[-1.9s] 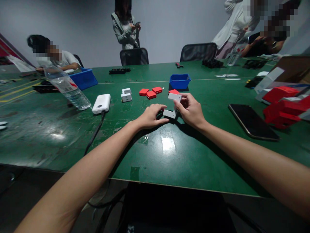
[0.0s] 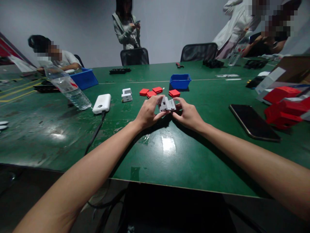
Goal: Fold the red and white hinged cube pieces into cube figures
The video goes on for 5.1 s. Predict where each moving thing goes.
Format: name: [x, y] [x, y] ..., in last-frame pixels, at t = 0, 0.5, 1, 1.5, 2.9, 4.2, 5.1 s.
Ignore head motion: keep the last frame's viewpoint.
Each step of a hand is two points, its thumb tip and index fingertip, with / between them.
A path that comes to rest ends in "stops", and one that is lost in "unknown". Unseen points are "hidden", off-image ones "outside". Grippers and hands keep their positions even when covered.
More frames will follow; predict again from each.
white C-shaped hinged piece: [167, 105] [171, 108] [169, 106] [166, 109] [172, 110] [167, 109] [165, 107]
left hand: [167, 111]/[165, 97] [173, 117]/[172, 100] [170, 112]/[169, 96] [162, 106]/[161, 101] [169, 114]/[173, 104] [162, 113]/[162, 105] [158, 108]/[156, 105]
right hand: [173, 114]/[172, 101] [172, 116]/[171, 108] [171, 114]/[175, 109] [170, 116]/[174, 107] [172, 115]/[175, 109] [167, 115]/[168, 107] [166, 120]/[167, 105]

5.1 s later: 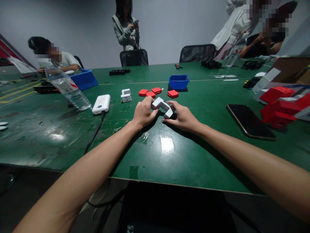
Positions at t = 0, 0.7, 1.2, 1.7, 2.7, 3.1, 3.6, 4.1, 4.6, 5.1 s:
white C-shaped hinged piece: [163, 107] [166, 106] [167, 107] [168, 110] [169, 116] [168, 112] [165, 106] [167, 103] [163, 101] [168, 104]
left hand: [157, 108]/[155, 105] [164, 112]/[160, 102] [168, 115]/[163, 98] [170, 117]/[168, 99] [172, 128]/[170, 109] [172, 122]/[168, 106] [170, 114]/[162, 100] [164, 106]/[160, 95] [159, 101]/[158, 99] [159, 109]/[160, 101]
right hand: [164, 120]/[165, 105] [173, 114]/[169, 103] [172, 115]/[171, 105] [172, 117]/[168, 106] [169, 118]/[166, 107] [169, 119]/[165, 106] [169, 115]/[169, 106] [170, 111]/[175, 101] [167, 110]/[171, 97] [171, 112]/[175, 103]

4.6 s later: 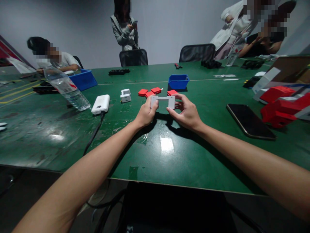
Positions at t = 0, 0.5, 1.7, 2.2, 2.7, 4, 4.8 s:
white C-shaped hinged piece: [163, 101] [168, 104] [164, 108] [163, 105] [162, 104] [169, 105] [164, 104]
left hand: [158, 101]/[158, 99] [159, 110]/[160, 101] [157, 112]/[158, 106] [153, 108]/[156, 93] [156, 98]/[160, 97] [162, 110]/[161, 101] [158, 108]/[157, 99]
right hand: [167, 110]/[171, 97] [171, 112]/[175, 103] [163, 114]/[164, 103] [167, 117]/[167, 113] [170, 117]/[170, 113] [172, 110]/[174, 102] [166, 113]/[169, 101]

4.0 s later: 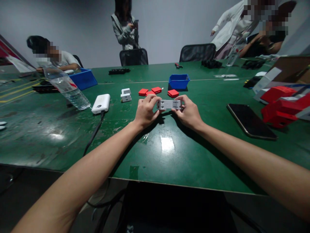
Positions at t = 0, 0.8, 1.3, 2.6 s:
left hand: [162, 109]/[161, 100] [159, 108]/[157, 98] [159, 108]/[155, 93] [160, 109]/[158, 95]
right hand: [173, 110]/[175, 102] [166, 112]/[169, 100] [170, 113]/[169, 99] [168, 112]/[173, 102]

